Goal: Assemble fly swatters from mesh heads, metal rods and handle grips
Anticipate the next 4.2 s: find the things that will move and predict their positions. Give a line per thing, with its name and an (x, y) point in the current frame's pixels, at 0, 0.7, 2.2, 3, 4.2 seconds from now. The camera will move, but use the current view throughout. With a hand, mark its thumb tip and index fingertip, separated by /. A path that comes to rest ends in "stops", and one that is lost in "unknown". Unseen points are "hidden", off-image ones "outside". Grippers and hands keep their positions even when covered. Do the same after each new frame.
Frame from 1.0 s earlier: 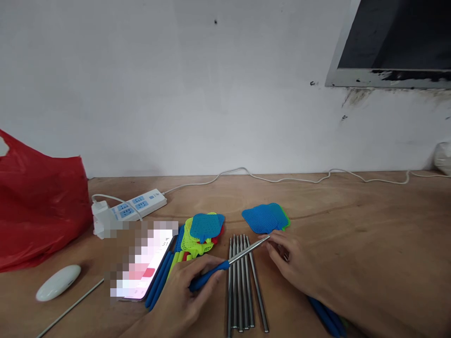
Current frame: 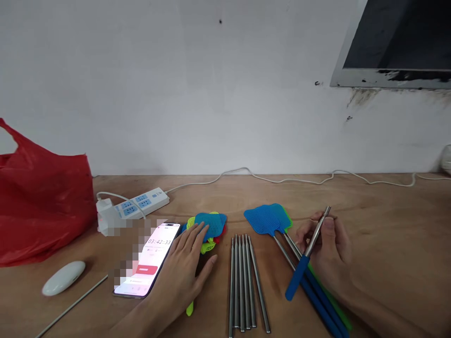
metal rod with blue grip: (307, 254) (303, 249) (265, 248) (252, 269) (256, 258)
blue mesh swatter head: (211, 224) (209, 231) (203, 230) (197, 229) (199, 226)
left hand: (213, 253)/(211, 228) (200, 250)/(210, 241) (201, 233)/(197, 237) (203, 234)/(188, 219) (204, 234)/(191, 227)
right hand: (323, 219)/(310, 223) (320, 224)/(310, 221) (267, 259)/(255, 256) (260, 276)/(252, 272) (259, 266)/(254, 262)

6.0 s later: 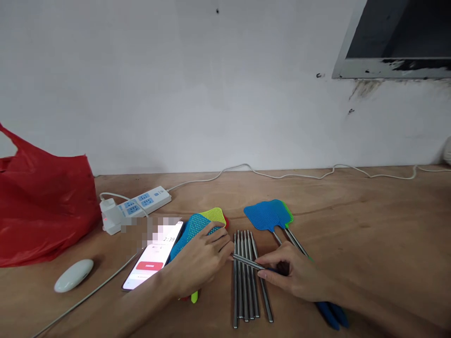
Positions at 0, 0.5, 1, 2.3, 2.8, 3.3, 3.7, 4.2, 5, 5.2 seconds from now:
metal rod with blue grip: (259, 268) (270, 282) (276, 276) (285, 254) (270, 240) stops
blue mesh swatter head: (195, 235) (179, 243) (212, 240) (260, 209) (252, 211) stops
lime green handle grip: (195, 296) (195, 296) (195, 296) (195, 296) (194, 280) (191, 275) (209, 251) (214, 260) (217, 273) (217, 272)
metal rod: (262, 280) (262, 280) (262, 280) (262, 280) (262, 280) (264, 277) (267, 262) (271, 238) (256, 256) (255, 251)
left hand: (224, 254)/(233, 265) (220, 264)/(228, 276) (207, 233)/(206, 213) (201, 245)/(187, 264) (199, 248)/(187, 266) (197, 252)/(188, 266) (209, 256)/(206, 263) (219, 267)/(216, 264) (226, 281)/(218, 280) (226, 280)/(217, 279)
right hand: (258, 275)/(258, 283) (282, 297)/(292, 317) (274, 282)/(273, 291) (281, 246)/(274, 230) (256, 261)/(265, 266) (261, 263)/(270, 275) (261, 249)/(277, 266) (270, 231)/(263, 243) (259, 249)/(254, 256) (267, 239)/(262, 247)

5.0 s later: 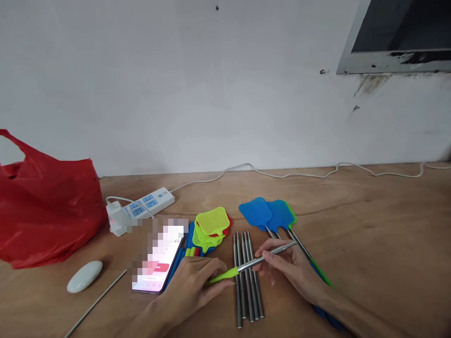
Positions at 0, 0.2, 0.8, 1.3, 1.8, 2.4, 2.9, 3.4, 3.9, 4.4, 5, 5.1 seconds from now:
lime green handle grip: (223, 276) (223, 275) (229, 267) (249, 265) (278, 254) (275, 255) (275, 255) (287, 262) (301, 285) (308, 286) stops
metal rod: (261, 259) (259, 254) (258, 248) (275, 237) (288, 226) (279, 223) (279, 223) (282, 220) (267, 244) (265, 255) (264, 262) (264, 262)
lime green mesh swatter head: (213, 221) (213, 221) (213, 221) (213, 221) (211, 228) (212, 230) (211, 234) (214, 232) (218, 243) (214, 236) (212, 232) (211, 232)
left hand: (231, 282)/(223, 280) (231, 280)/(222, 280) (229, 274)/(228, 272) (222, 261)/(224, 233) (218, 252)/(220, 241) (214, 246)/(211, 239) (215, 248)/(210, 240) (217, 248)/(211, 236) (221, 257)/(216, 229) (218, 251)/(211, 227) (217, 246)/(208, 223) (217, 246)/(206, 221)
right hand: (263, 252)/(258, 258) (270, 241)/(266, 249) (267, 242)/(262, 243) (277, 229)/(268, 236) (284, 228)/(281, 236) (272, 235)/(270, 242) (272, 233)/(270, 244) (278, 224)/(268, 228) (262, 242)/(251, 240) (264, 257)/(248, 242) (264, 268)/(247, 253) (263, 269)/(247, 253)

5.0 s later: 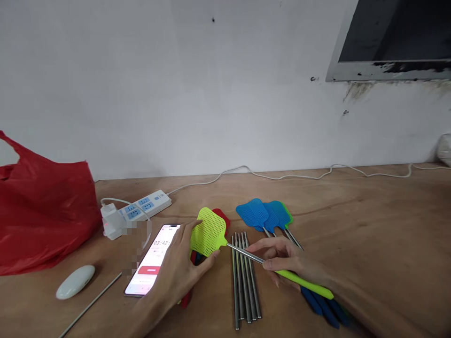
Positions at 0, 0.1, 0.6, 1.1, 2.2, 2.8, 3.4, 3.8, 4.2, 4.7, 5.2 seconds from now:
lime green handle grip: (304, 283) (303, 282) (298, 289) (303, 286) (307, 296) (241, 281) (224, 263) (221, 255) (221, 263) (211, 280) (213, 280)
metal rod: (261, 261) (260, 261) (258, 266) (262, 263) (263, 267) (264, 249) (256, 245) (252, 241) (252, 254) (242, 266) (240, 268)
lime green mesh swatter head: (209, 232) (208, 232) (204, 232) (206, 233) (213, 236) (291, 212) (303, 221) (298, 223) (289, 245) (284, 235) (292, 231)
left hand: (214, 247)/(204, 224) (214, 247)/(203, 222) (208, 240)/(196, 211) (206, 237)/(198, 211) (210, 242)/(204, 217) (207, 245)/(211, 248) (226, 265)/(226, 273) (220, 261)/(222, 263) (218, 266)/(220, 273) (221, 279)/(220, 287) (222, 280)/(220, 288)
right hand: (261, 266)/(244, 253) (260, 267)/(244, 253) (254, 274)/(241, 256) (260, 272)/(245, 253) (253, 269)/(244, 258) (267, 234)/(266, 238) (270, 228)/(252, 237) (251, 270)/(253, 281) (275, 250)/(274, 247) (261, 256)/(259, 259) (271, 252)/(264, 260)

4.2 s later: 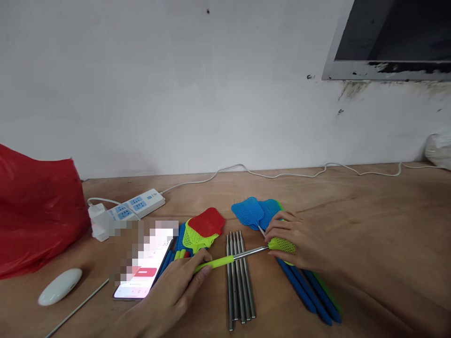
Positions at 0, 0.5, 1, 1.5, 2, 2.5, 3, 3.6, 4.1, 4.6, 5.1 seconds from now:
lime green handle grip: (214, 264) (204, 284) (207, 282) (193, 281) (176, 286) (174, 298) (192, 279) (286, 311) (297, 299) (296, 298) (296, 308)
metal rod: (246, 253) (237, 266) (234, 268) (232, 267) (225, 267) (227, 274) (226, 253) (275, 251) (274, 255) (275, 259) hidden
lime green mesh swatter head: (283, 244) (279, 234) (286, 230) (293, 233) (292, 245) (290, 251) (273, 225) (264, 194) (248, 209) (251, 214) (245, 220)
red handle grip: (187, 254) (187, 254) (187, 254) (187, 254) (187, 254) (187, 254) (187, 254) (187, 254) (187, 254) (186, 284) (207, 269)
left hand: (212, 267)/(214, 274) (215, 280)/(213, 288) (216, 281)/(214, 289) (202, 285)/(199, 297) (188, 288)/(184, 301) (193, 294)/(193, 304) (206, 278)/(209, 287) (207, 258)/(202, 273) (190, 259)/(176, 274) (193, 262)/(182, 277) (212, 266)/(204, 281)
right hand: (269, 249)/(269, 245) (256, 255)/(253, 259) (266, 252)/(258, 259) (272, 252)/(268, 256) (294, 223)/(290, 214) (278, 234)/(276, 231) (289, 217)/(279, 229) (266, 220)/(263, 228) (254, 228)/(256, 239) (260, 233)/(272, 241) (250, 262)/(247, 264)

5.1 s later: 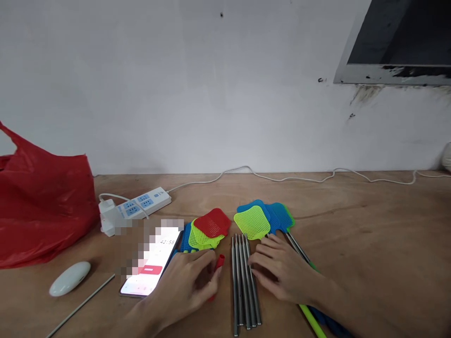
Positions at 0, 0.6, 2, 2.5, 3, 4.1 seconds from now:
red handle grip: (217, 270) (225, 271) (228, 268) (226, 265) (231, 270) (269, 257)
metal rod: (254, 280) (264, 282) (269, 235) (267, 237) (260, 251) (287, 232)
red mesh swatter head: (212, 223) (212, 223) (212, 223) (212, 223) (212, 223) (214, 232)
left hand: (218, 268)/(210, 282) (230, 279)/(215, 287) (226, 271)/(221, 277) (225, 269)/(221, 272) (228, 274)/(223, 278) (218, 259)/(221, 246)
right hand: (256, 265)/(253, 267) (255, 269)/(258, 271) (280, 223)/(274, 229) (282, 227)/(277, 229) (264, 248)/(259, 251) (272, 238)/(267, 240)

